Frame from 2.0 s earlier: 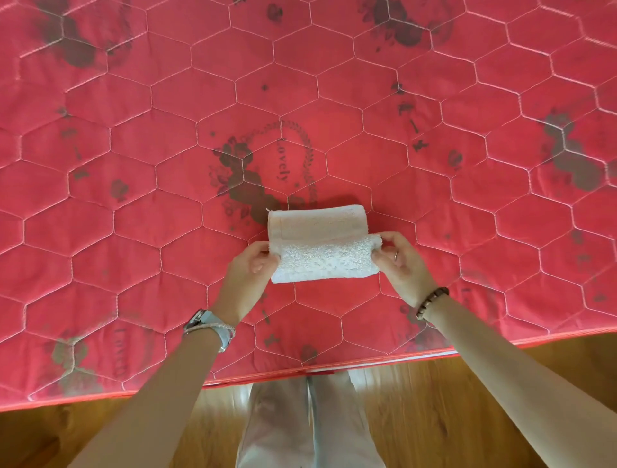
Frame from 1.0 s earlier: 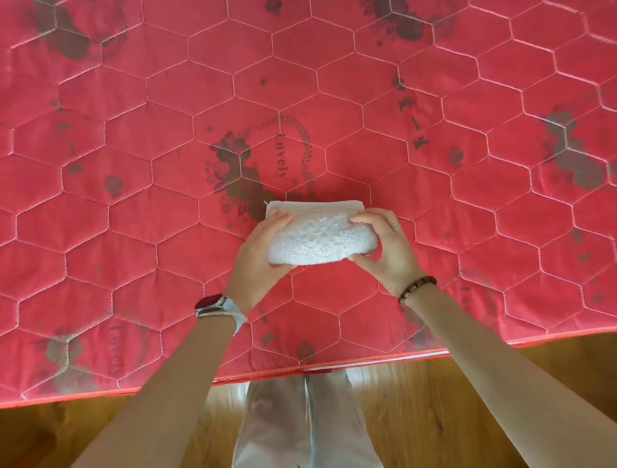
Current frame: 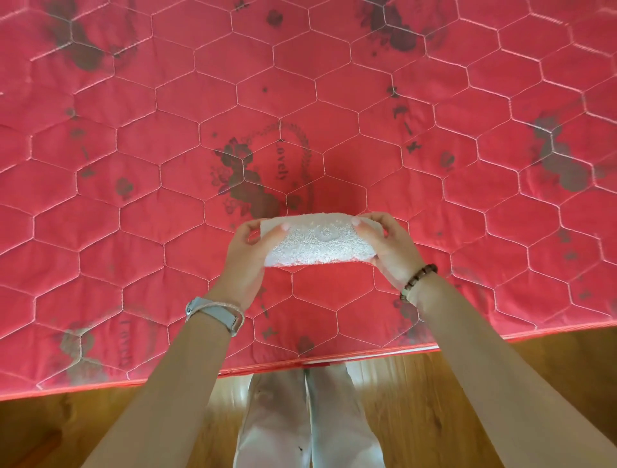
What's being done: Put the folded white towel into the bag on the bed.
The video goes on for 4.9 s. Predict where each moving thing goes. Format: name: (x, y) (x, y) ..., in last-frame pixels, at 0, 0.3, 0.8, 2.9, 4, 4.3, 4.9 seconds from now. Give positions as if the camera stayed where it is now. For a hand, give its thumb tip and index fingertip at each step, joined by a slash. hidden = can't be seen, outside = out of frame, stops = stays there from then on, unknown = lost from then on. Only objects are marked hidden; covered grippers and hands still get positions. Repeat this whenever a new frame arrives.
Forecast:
white towel with pink pattern: (319, 239) (314, 265) (257, 272) hidden hidden hidden hidden
left hand: (290, 225)/(277, 223) (278, 250)/(270, 240) (149, 240)/(144, 213) unknown
right hand: (348, 218)/(351, 223) (351, 236)/(358, 240) (337, 195)/(326, 204) unknown

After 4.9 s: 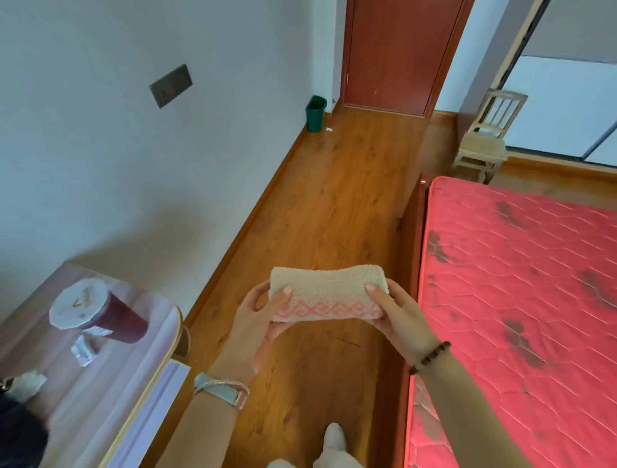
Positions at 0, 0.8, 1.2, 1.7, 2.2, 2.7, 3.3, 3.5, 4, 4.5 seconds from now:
white towel with pink pattern: (328, 293) (356, 170) (357, 133) (385, 92) (408, 65) (426, 48) (462, 36) (481, 31) (529, 30) (579, 31)
left hand: (293, 295)/(283, 283) (333, 158)/(331, 164) (338, 119)/(336, 129) (369, 78)/(364, 91) (393, 54)/(391, 63) (416, 35)/(413, 46) (454, 23)/(451, 35) (474, 16)/(470, 28) (522, 18)/(520, 28) (578, 12)/(573, 33)
right hand: (368, 289)/(361, 280) (379, 163)/(379, 171) (378, 123)/(377, 138) (406, 85)/(402, 95) (427, 56)/(424, 70) (444, 41)/(441, 57) (479, 29)/(476, 45) (497, 28)/(495, 39) (545, 25)/(541, 39) (592, 22)/(587, 46)

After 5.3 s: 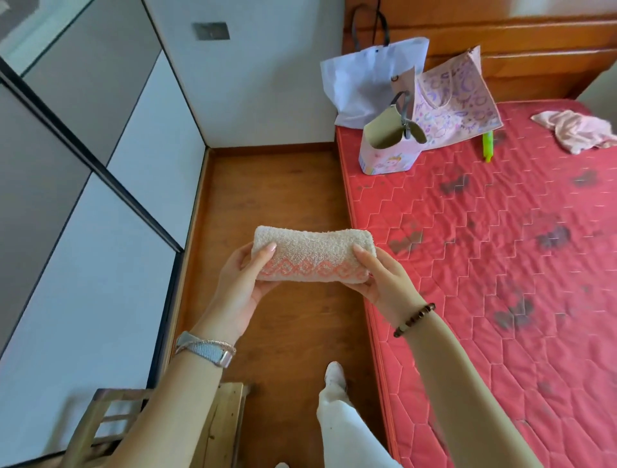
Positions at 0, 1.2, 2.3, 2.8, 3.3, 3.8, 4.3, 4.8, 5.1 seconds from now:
white towel with pink pattern: (313, 255) (327, 80) (379, 75) (383, 93) (373, 112) (382, 137) (380, 131) (384, 147) (382, 157)
left hand: (275, 248)/(272, 243) (304, 65)/(302, 80) (366, 58)/(363, 72) (378, 76)/(376, 89) (375, 103)/(375, 112) (374, 130)/(378, 136) (385, 131)/(378, 139) (389, 145)/(389, 144) (383, 157)/(387, 152)
right hand: (355, 250)/(344, 249) (352, 71)/(352, 84) (398, 70)/(399, 81) (396, 89)/(398, 103) (377, 100)/(379, 120) (379, 133)/(384, 140) (373, 125)/(380, 128) (380, 138)/(383, 139) (384, 146)/(384, 146)

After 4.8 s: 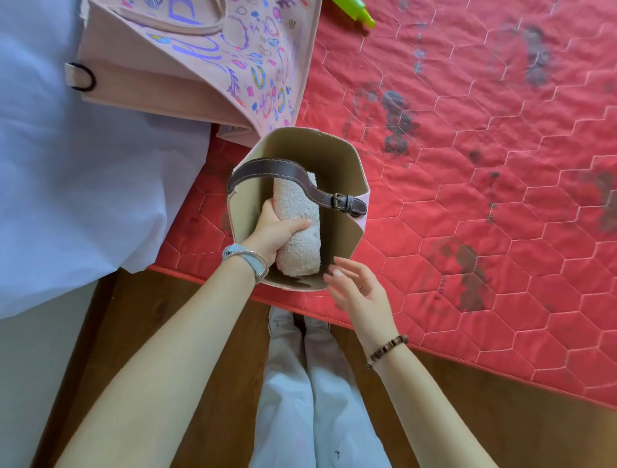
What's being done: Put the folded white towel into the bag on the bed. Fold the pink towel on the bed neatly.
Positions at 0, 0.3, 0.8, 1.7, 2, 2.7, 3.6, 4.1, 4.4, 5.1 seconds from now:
white towel with pink pattern: (297, 224) (297, 225) (289, 226) (310, 236) (309, 238) (313, 241) (313, 241) (313, 241) (313, 241) hidden
left hand: (311, 222)/(285, 202) (309, 230)/(283, 204) (299, 234)/(270, 208) (314, 250)/(292, 219) (309, 261)/(295, 223) (241, 221)/(259, 206) unknown
right hand: (333, 272)/(332, 260) (360, 277)/(351, 269) (370, 254)/(359, 245) (393, 259)/(384, 249) (394, 249)/(384, 239) (490, 231)/(456, 208) unknown

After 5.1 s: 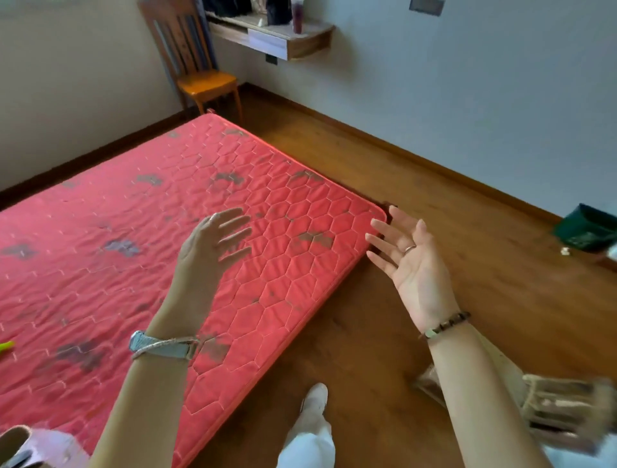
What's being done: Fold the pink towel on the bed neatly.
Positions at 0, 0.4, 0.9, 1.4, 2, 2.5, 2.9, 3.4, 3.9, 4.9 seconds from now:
left hand: (217, 219)/(241, 214) (296, 133)/(312, 138) (370, 107)/(386, 108) (437, 84)/(450, 86) (434, 74)/(441, 77) (428, 48)/(437, 50) (418, 33)/(423, 35) (422, 16)/(418, 19) (401, 17)/(394, 20) outside
right hand: (418, 220)/(390, 209) (476, 158)/(450, 150) (546, 134)/(518, 129) (615, 107)/(592, 100) (607, 89)/(586, 86) (556, 46)/(540, 48) (525, 29)/(508, 34) (500, 5)/(484, 11) (452, 6)/(439, 13) outside

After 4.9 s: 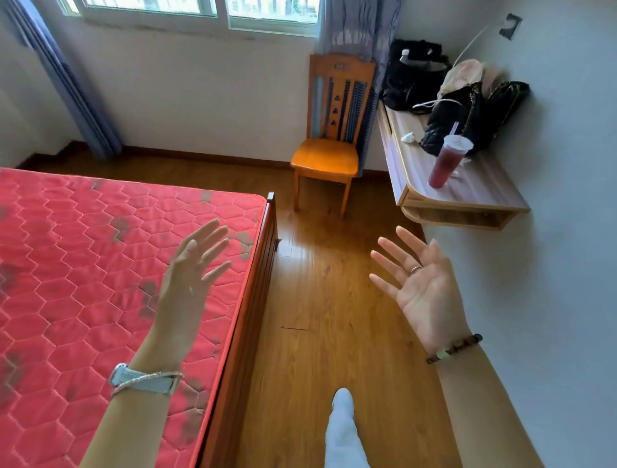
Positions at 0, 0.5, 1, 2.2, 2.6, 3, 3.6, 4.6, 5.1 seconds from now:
left hand: (204, 239)/(221, 219) (250, 168)/(258, 159) (250, 126)/(248, 123) (215, 65)/(218, 64) (227, 57)/(227, 58) (221, 54)/(216, 58) (184, 31)/(181, 34) (112, 35)/(107, 38) (69, 36)/(62, 39)
right hand: (429, 240)/(397, 228) (404, 148)/(381, 147) (375, 105)/(356, 107) (301, 47)/(293, 54) (304, 38)/(295, 43) (291, 33)/(282, 37) (244, 10)/(236, 18) (151, 5)/(143, 12) (103, 8)/(96, 15)

